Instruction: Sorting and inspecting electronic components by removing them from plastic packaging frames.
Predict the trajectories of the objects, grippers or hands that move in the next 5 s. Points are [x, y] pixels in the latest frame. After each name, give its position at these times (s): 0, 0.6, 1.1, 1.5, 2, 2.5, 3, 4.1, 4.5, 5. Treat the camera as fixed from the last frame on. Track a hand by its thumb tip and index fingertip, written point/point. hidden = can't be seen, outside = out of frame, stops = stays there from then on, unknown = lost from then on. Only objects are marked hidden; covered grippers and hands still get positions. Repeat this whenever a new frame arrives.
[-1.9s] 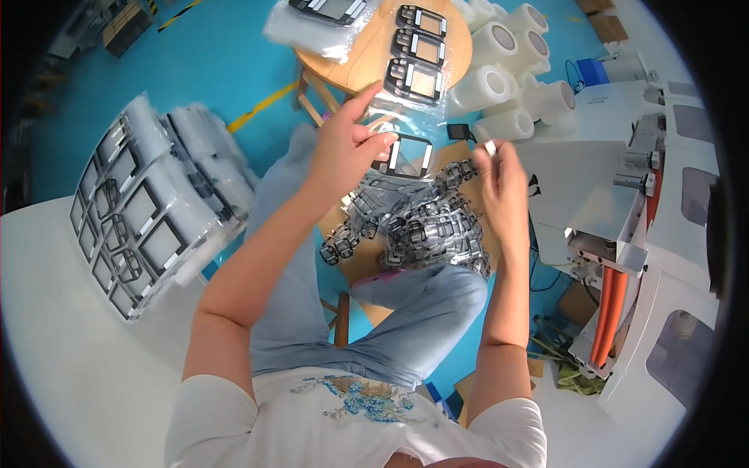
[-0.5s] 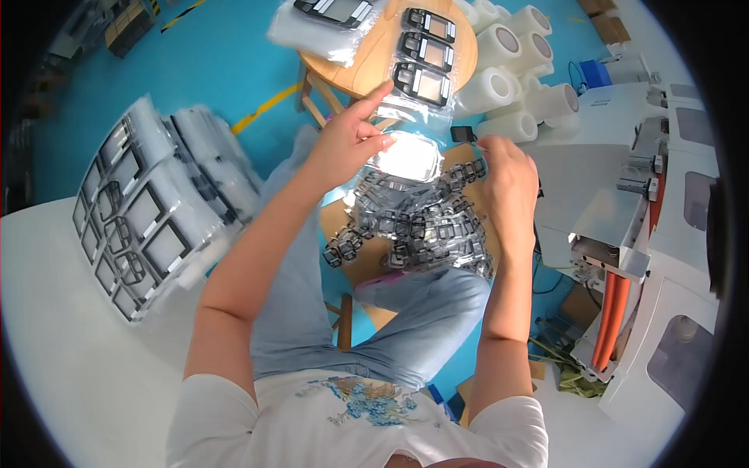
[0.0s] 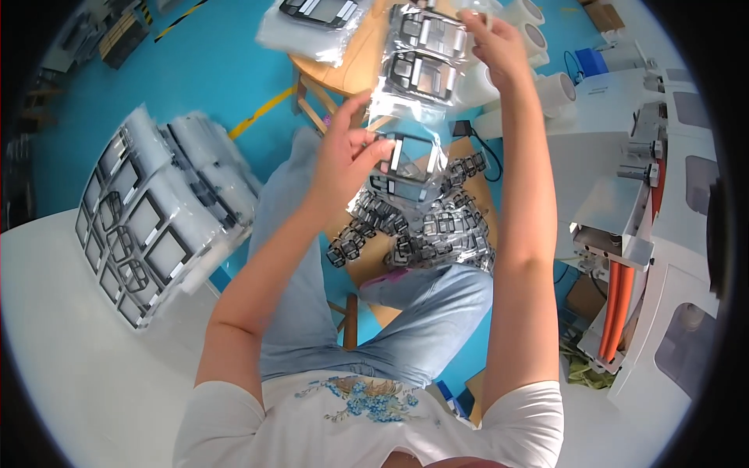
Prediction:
small metal craft knife: [488, 21] [404, 120] [493, 146] [484, 22] [393, 114] [526, 117] [473, 83] [491, 24] [421, 115] [487, 140]
long clear film strip of black frames: [406, 158] [399, 156] [422, 146] [399, 149] [398, 152] [423, 144] [406, 149] [412, 152] [399, 148] [402, 150]
left hand: [391, 155]/[379, 109] [384, 140]/[379, 86] [389, 177]/[394, 135] [385, 141]/[366, 88] [387, 137]/[375, 89] [390, 187]/[394, 148] [391, 136]/[382, 90] [398, 139]/[376, 88] [385, 135]/[372, 87] [385, 138]/[372, 89]
right hand: [461, 22]/[463, 30] [414, 127]/[400, 114] [455, 139]/[460, 136] [464, 34]/[465, 37] [415, 125]/[403, 112] [478, 115]/[479, 114] [464, 85]/[462, 78] [461, 18]/[469, 25] [431, 122]/[422, 108] [461, 158]/[466, 143]

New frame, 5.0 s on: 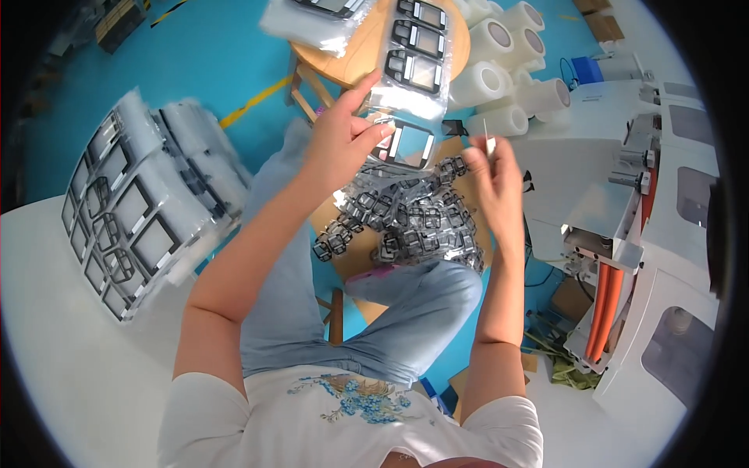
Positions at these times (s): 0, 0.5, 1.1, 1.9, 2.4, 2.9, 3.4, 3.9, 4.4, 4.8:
small metal craft knife: [489, 140] [498, 26] [417, 111] [538, 99] [465, 98] [401, 116] [442, 158] [445, 185] [543, 45] [480, 50]
long clear film strip of black frames: [404, 145] [404, 139] [402, 142] [442, 133] [406, 146] [396, 147] [397, 146] [398, 177] [414, 177] [400, 153]
left hand: [387, 133]/[377, 83] [390, 133]/[369, 87] [390, 131]/[381, 78] [397, 180]/[405, 154] [385, 129]/[378, 77] [386, 130]/[375, 78] [383, 118]/[378, 75] [408, 82]/[410, 77] [402, 149]/[401, 138] [390, 124]/[383, 83]
right hand: [462, 157]/[468, 142] [473, 22]/[480, 29] [431, 120]/[424, 108] [491, 81]/[487, 88] [465, 104]/[461, 92] [431, 130]/[420, 116] [412, 154]/[415, 161] [414, 190]/[427, 196] [505, 26]/[501, 37] [469, 56]/[467, 52]

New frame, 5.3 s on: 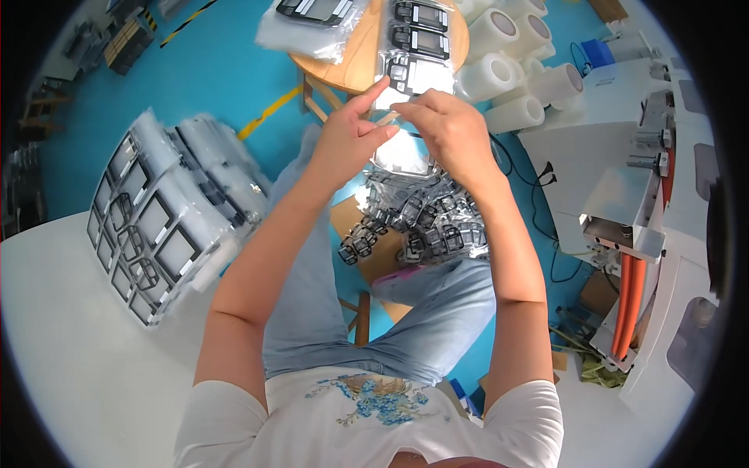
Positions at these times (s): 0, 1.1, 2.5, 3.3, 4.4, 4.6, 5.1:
small metal craft knife: [396, 113] [490, 52] [495, 22] [488, 129] [405, 108] [404, 106] [535, 83]
long clear film strip of black frames: [400, 153] [411, 152] [410, 146] [412, 150] [406, 147] [401, 145] [438, 126]
left hand: [393, 132]/[381, 84] [393, 137]/[380, 85] [395, 138]/[380, 87] [400, 141]/[385, 82] [397, 134]/[382, 80] [396, 132]/[380, 80] [402, 180]/[412, 146]
right hand: [417, 123]/[401, 109] [477, 57]/[474, 54] [479, 29]/[469, 29] [498, 137]/[500, 131] [428, 120]/[411, 105] [436, 125]/[424, 111] [491, 77]/[488, 78]

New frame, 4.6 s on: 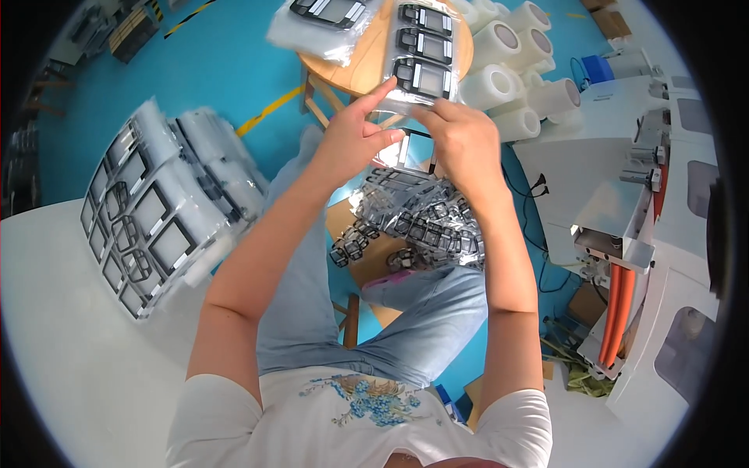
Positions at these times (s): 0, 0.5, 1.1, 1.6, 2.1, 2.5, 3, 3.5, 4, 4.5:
small metal craft knife: [411, 113] [540, 100] [437, 114] [484, 149] [490, 17] [439, 115] [471, 136] [458, 124] [445, 111] [484, 138]
long clear film strip of black frames: [405, 151] [444, 135] [407, 154] [413, 159] [419, 150] [409, 151] [413, 154] [427, 179] [410, 152] [416, 155]
left hand: [402, 138]/[389, 85] [404, 186]/[416, 153] [399, 137]/[391, 79] [401, 141]/[394, 84] [406, 134]/[385, 85] [400, 137]/[390, 84] [400, 141]/[390, 86] [407, 165]/[396, 117] [401, 133]/[390, 84] [402, 137]/[392, 84]
right hand: [441, 134]/[430, 120] [499, 91]/[495, 92] [451, 125]/[443, 109] [475, 164]/[480, 152] [467, 19]/[474, 31] [453, 122]/[449, 108] [483, 145]/[478, 133] [508, 20]/[499, 23] [458, 115]/[453, 103] [485, 147]/[486, 137]

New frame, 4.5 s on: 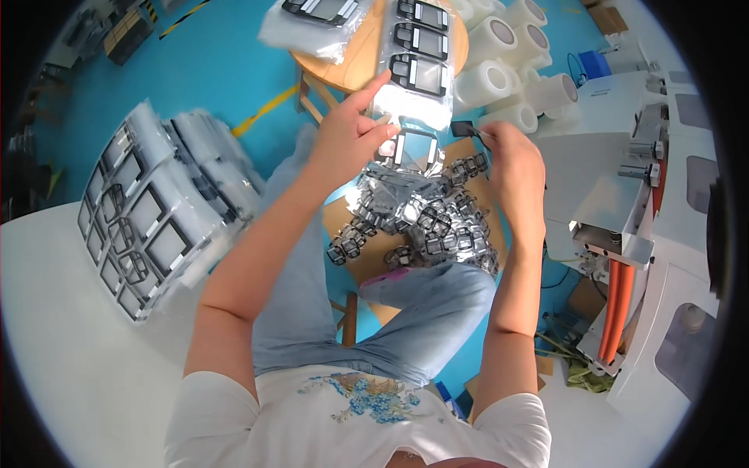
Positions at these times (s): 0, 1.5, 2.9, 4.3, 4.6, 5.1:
small metal craft knife: [477, 132] [489, 143] hidden hidden [500, 155] [504, 14]
long clear film strip of black frames: [410, 151] [413, 154] [404, 149] [401, 149] [417, 157] [424, 158]
right hand: [479, 141]/[480, 131] [492, 146]/[490, 136] [445, 134]/[437, 122] [418, 126]/[409, 116] [470, 170]/[477, 152] [468, 6]/[470, 16]

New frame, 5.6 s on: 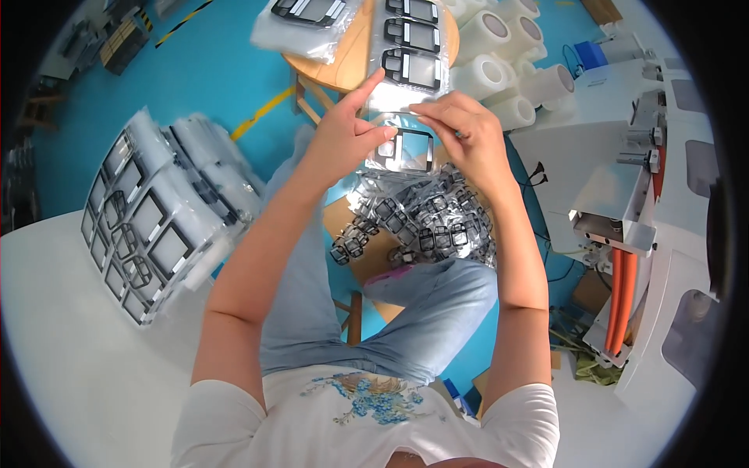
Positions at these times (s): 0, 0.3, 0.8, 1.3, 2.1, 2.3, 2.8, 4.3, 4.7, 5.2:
small metal craft knife: [415, 115] [446, 119] [530, 46] [444, 100] [502, 163] [483, 145] [436, 106] [418, 102] [472, 131] [474, 109]
long clear film strip of black frames: [401, 150] [404, 152] [412, 180] [407, 145] [428, 157] [431, 178] [404, 146] [404, 146] [407, 150] [424, 163]
left hand: [393, 136]/[379, 77] [390, 135]/[375, 79] [395, 168]/[390, 126] [391, 132]/[376, 80] [402, 160]/[398, 113] [402, 164]/[396, 126] [389, 133]/[377, 77] [390, 132]/[378, 73] [389, 134]/[379, 74] [404, 162]/[389, 115]
right hand: [429, 120]/[420, 108] [467, 138]/[457, 122] [489, 36]/[483, 40] [455, 106]/[450, 92] [460, 155]/[465, 146] [497, 19]/[491, 29] [450, 110]/[442, 96] [435, 113]/[428, 100] [483, 138]/[482, 129] [512, 13]/[505, 17]

